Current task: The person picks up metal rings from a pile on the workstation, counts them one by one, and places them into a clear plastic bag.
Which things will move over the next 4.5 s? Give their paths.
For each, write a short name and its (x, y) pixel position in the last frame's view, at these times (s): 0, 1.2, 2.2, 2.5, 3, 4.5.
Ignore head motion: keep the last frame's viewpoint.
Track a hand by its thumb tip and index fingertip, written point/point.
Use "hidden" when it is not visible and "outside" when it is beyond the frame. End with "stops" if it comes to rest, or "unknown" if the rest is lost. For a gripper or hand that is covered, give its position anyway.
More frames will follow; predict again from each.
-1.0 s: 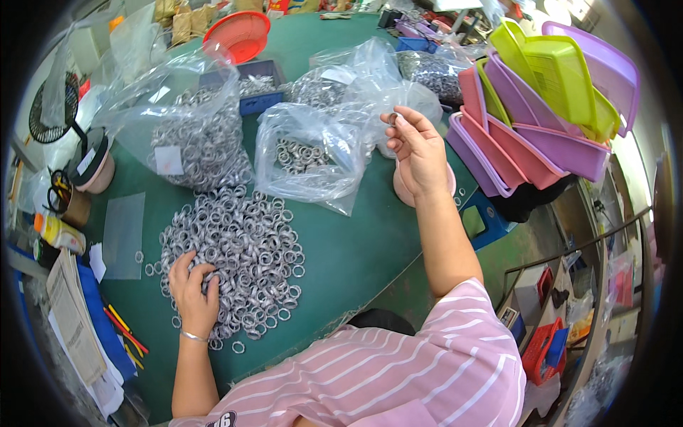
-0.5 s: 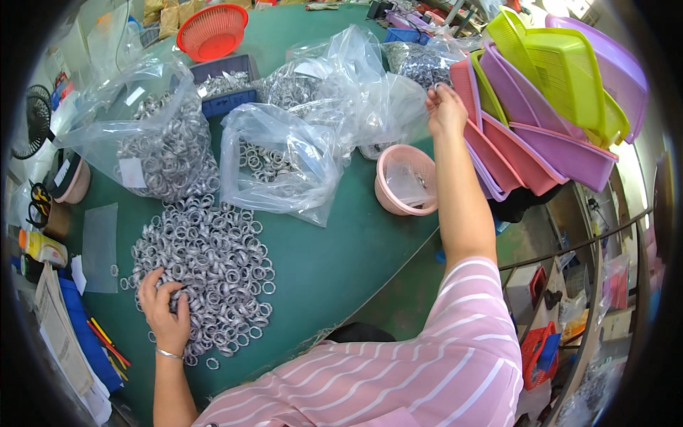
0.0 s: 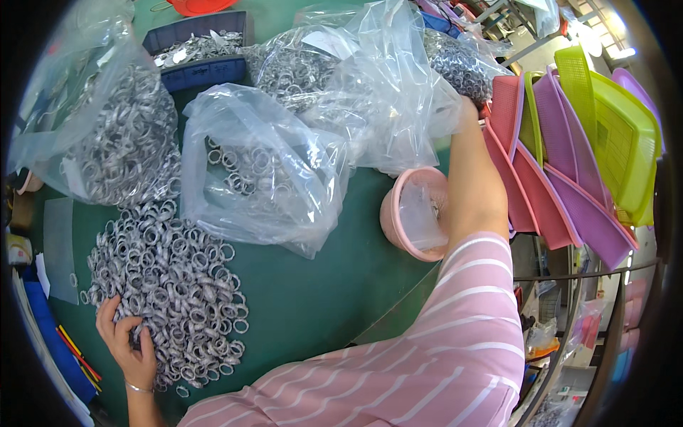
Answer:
silver metal ring: hidden (218, 276) (221, 193) hidden hidden hidden
silver metal ring: hidden hidden (131, 322) (136, 331) (164, 350) (156, 357)
silver metal ring: hidden hidden hidden (169, 297) (170, 367) (155, 353)
left hand: (138, 330)/(133, 324) (153, 323)/(150, 323) (133, 329)/(123, 323) (139, 333)/(128, 326) (160, 353)/(157, 344) (151, 354)/(144, 351)
right hand: (448, 94)/(440, 91) (226, 281)/(225, 272) (234, 200)/(211, 179) (177, 301)/(171, 292) (180, 359)/(154, 364) (156, 342)/(146, 346)

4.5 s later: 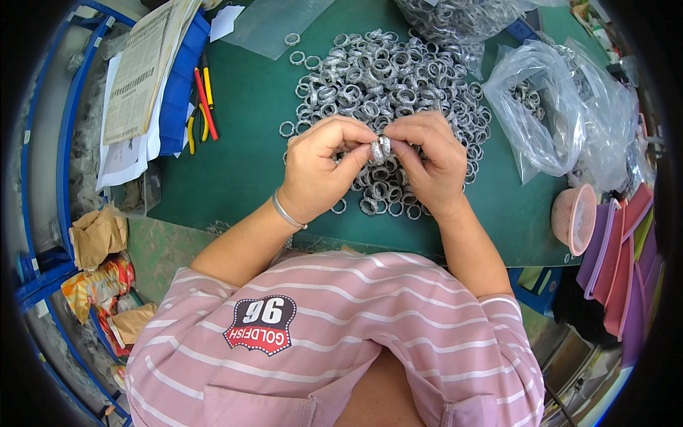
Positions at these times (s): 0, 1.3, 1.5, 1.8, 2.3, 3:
silver metal ring: (377, 153) (354, 142) (357, 141) (400, 148) hidden hidden
silver metal ring: (385, 147) (381, 145) (396, 150) (411, 151) hidden hidden
left hand: (366, 147)/(369, 138) (348, 138)/(351, 130) (355, 141)/(357, 133) (395, 163)/(386, 150) (367, 109)/(364, 101) (347, 102)/(346, 93)
right hand: (392, 141)/(393, 133) (394, 146)/(379, 131) (393, 146)/(384, 133) (413, 142)/(407, 126) (418, 112)/(416, 95) (535, 100)/(541, 78)

